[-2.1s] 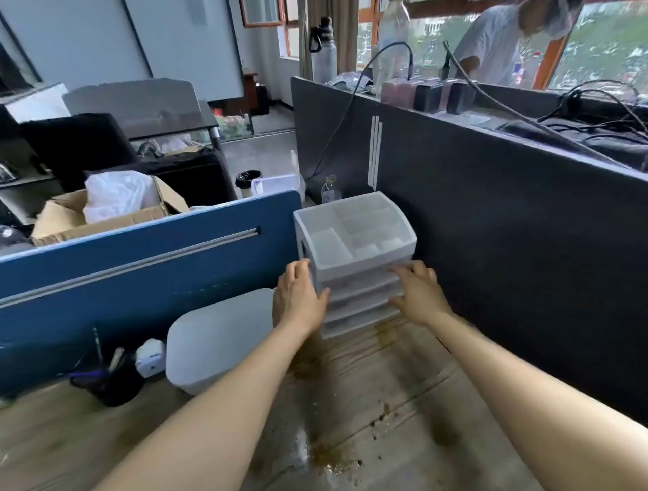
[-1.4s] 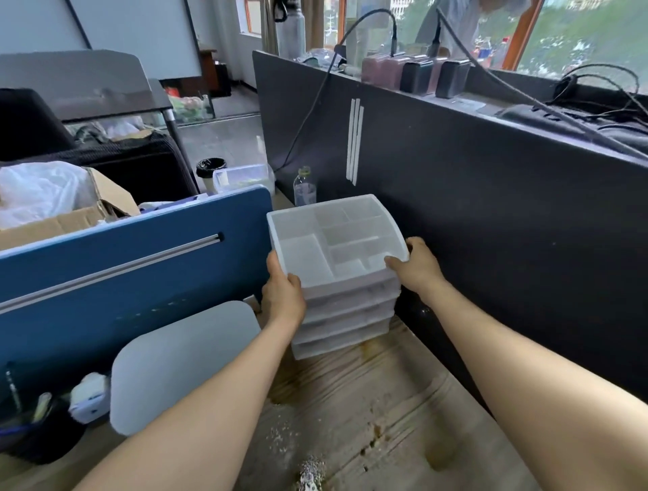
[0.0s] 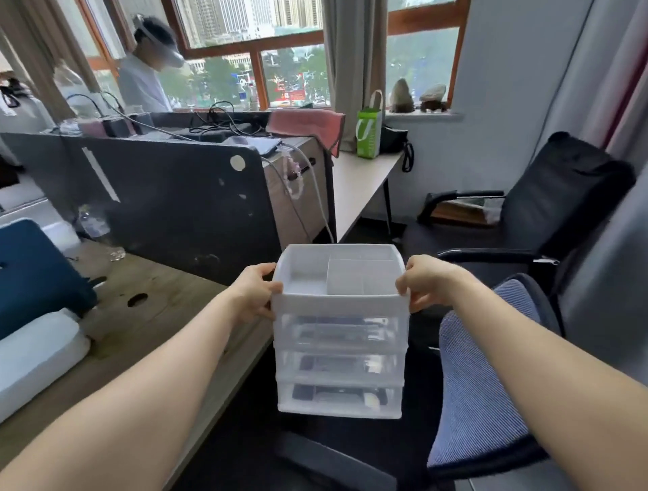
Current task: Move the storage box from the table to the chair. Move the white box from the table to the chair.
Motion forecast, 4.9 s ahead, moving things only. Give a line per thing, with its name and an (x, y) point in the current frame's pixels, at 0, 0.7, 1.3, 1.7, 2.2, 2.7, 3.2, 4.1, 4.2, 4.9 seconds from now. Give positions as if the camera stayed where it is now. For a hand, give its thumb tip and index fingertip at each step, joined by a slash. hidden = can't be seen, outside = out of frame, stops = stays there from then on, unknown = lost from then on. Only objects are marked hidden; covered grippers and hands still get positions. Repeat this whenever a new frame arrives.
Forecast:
translucent plastic drawer storage box: (340, 326) (382, 308) (383, 320) (381, 313) stops
white rounded lidded box: (35, 359) (35, 359) (35, 359) (35, 359) (35, 359) (35, 359) (35, 359) (17, 365) (18, 359) (170, 338)
left hand: (279, 287)/(290, 268) (341, 292)/(343, 291) (341, 307)/(346, 308) (346, 298)/(343, 288) (255, 321)/(254, 315) (3, 393)/(2, 388) outside outside outside (100, 367)/(93, 354)
right hand: (404, 291)/(401, 284) (408, 324)/(412, 312) (407, 333)/(413, 322) (407, 310)/(414, 303) (314, 311)/(319, 302) (111, 340)/(122, 333) (35, 346)/(50, 338) (69, 333)/(74, 332) (72, 330)/(75, 329) (210, 348)/(217, 349)

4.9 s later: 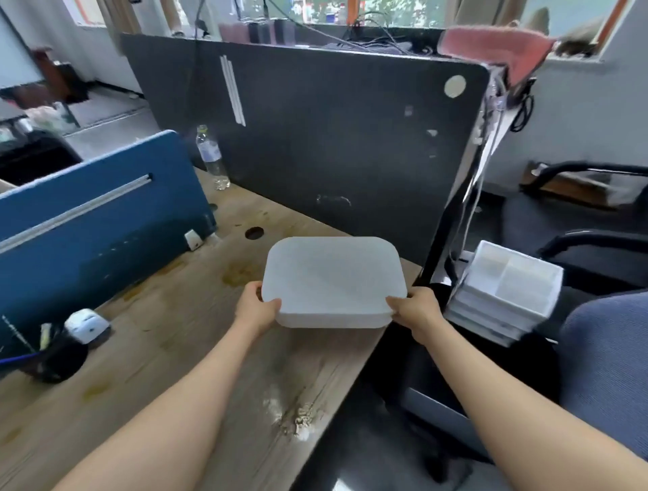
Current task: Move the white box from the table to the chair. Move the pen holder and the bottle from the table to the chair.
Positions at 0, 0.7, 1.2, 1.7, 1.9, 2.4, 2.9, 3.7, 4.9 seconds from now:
white rounded lidded box: (334, 280) (511, 332) (470, 337) (445, 344) (444, 345) (442, 340) stops
black mesh pen holder with pens: (51, 354) (51, 354) (51, 354) (51, 354) (51, 354) (51, 354) (51, 354) (51, 354) (60, 329)
small white bottle: (87, 326) (87, 326) (87, 326) (87, 326) (87, 326) (87, 326) (87, 326) (87, 326) (121, 296)
left hand: (277, 298)/(262, 284) (460, 332)/(447, 311) (429, 336)/(423, 321) (407, 345)/(407, 330) (409, 345)/(408, 331) (439, 330)/(426, 322) (302, 316)/(290, 309) (15, 386)/(3, 389) (41, 346)/(35, 341)
right hand: (386, 299)/(389, 301) (568, 373)/(574, 371) (506, 373)/(514, 368) (475, 374)/(484, 374) (474, 376)/(482, 377) (493, 344)/(498, 334) (377, 298)/(379, 279) (135, 327)/(143, 302) (129, 307)/(114, 283)

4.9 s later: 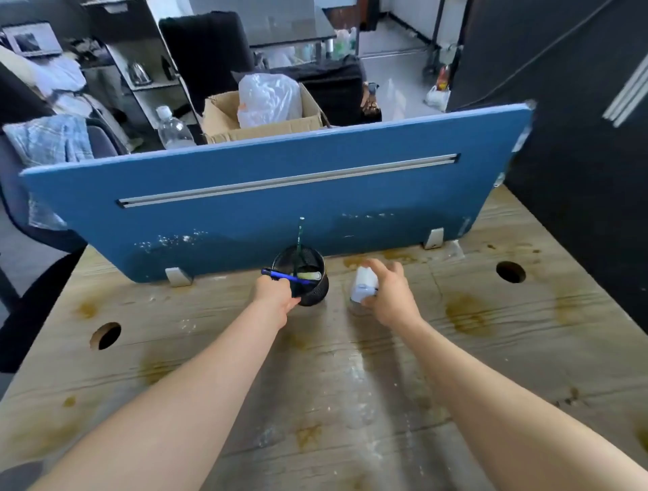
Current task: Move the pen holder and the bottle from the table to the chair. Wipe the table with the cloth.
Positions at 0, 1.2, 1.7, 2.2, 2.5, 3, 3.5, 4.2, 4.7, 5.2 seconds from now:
black mesh pen holder with pens: (302, 276) outside outside outside outside outside hidden hidden hidden hidden
small white bottle: (364, 284) hidden outside outside outside outside outside hidden hidden hidden
folded gray cloth: (18, 478) (18, 478) (18, 478) (18, 478) (18, 478) (18, 478) (18, 478) (18, 478) (18, 478) outside
left hand: (285, 286)/(282, 274) outside outside outside outside outside outside outside outside outside

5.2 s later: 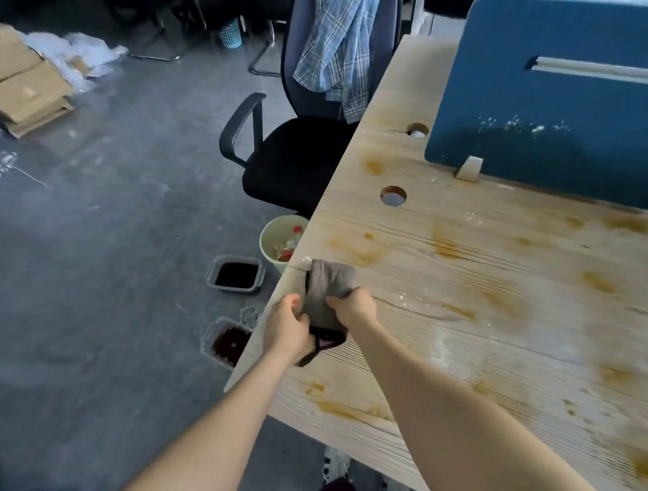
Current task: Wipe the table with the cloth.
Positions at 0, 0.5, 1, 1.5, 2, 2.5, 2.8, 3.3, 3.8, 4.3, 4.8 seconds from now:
folded gray cloth: (329, 296) (492, 294) outside outside outside outside outside outside outside outside outside
left hand: (301, 314)/(297, 296) (409, 281)/(406, 264) outside outside outside outside outside outside outside outside outside
right hand: (328, 299)/(346, 299) (509, 281)/(516, 279) outside outside outside outside outside outside outside outside outside

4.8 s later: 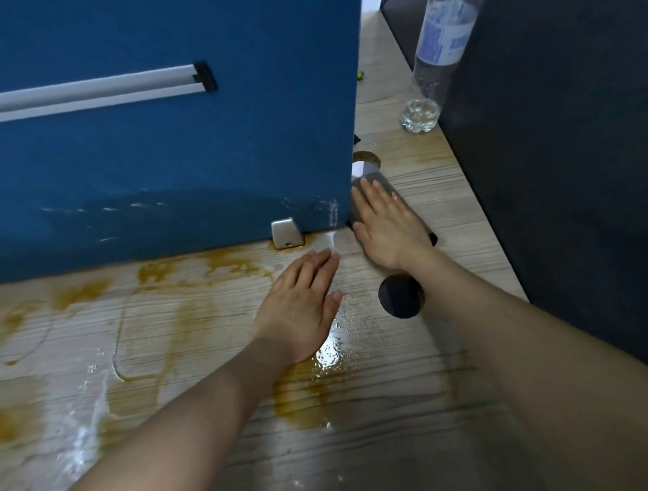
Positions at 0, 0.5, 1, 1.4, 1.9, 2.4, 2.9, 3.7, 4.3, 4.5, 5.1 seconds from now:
folded gray cloth: (385, 211) (387, 235) (381, 252) (425, 265) (471, 284) (499, 301) (394, 258) (369, 328) (462, 327) (386, 361) (439, 341)
left hand: (340, 286)/(335, 247) (339, 284)/(335, 247) (340, 286)/(334, 248) (339, 286)/(333, 249) (338, 285)/(332, 249) (338, 287)/(332, 251) (326, 289)/(319, 251) (290, 322)/(282, 281) stops
right hand: (357, 215)/(360, 179) (363, 240)/(366, 200) (357, 262)/(352, 222) (401, 267)/(405, 226) (445, 283)/(459, 242) (473, 298)/(491, 258) (371, 263)/(376, 225) (341, 340)/(343, 291) (430, 325)/(445, 282) (355, 364)/(370, 314) (411, 338)/(427, 294)

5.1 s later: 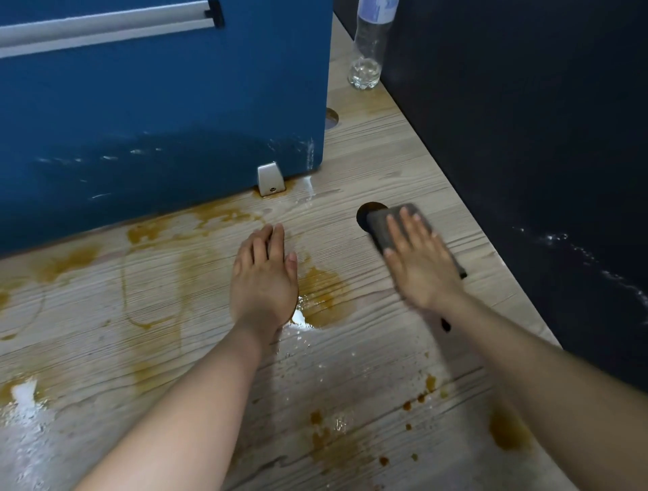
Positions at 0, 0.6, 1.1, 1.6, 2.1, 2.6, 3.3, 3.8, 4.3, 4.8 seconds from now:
folded gray cloth: (410, 243) (439, 240) (456, 247) (482, 260) (478, 251) (470, 242) (514, 304) (499, 285) (449, 263) (420, 256)
left hand: (289, 251)/(274, 222) (290, 250)/(274, 225) (395, 290)/(385, 265) (391, 291)/(382, 264) (390, 292)/(384, 262) (390, 292)/(383, 263) (388, 292)/(383, 264) (388, 296)/(382, 270) (322, 345)/(316, 310) (320, 344)/(315, 310)
right hand: (389, 244)/(395, 210) (416, 240)/(425, 209) (435, 246)/(444, 214) (459, 263)/(468, 227) (455, 257)/(464, 221) (448, 247)/(457, 214) (488, 307)/(494, 267) (471, 286)/(483, 250) (426, 264)/(438, 231) (394, 256)/(404, 222)

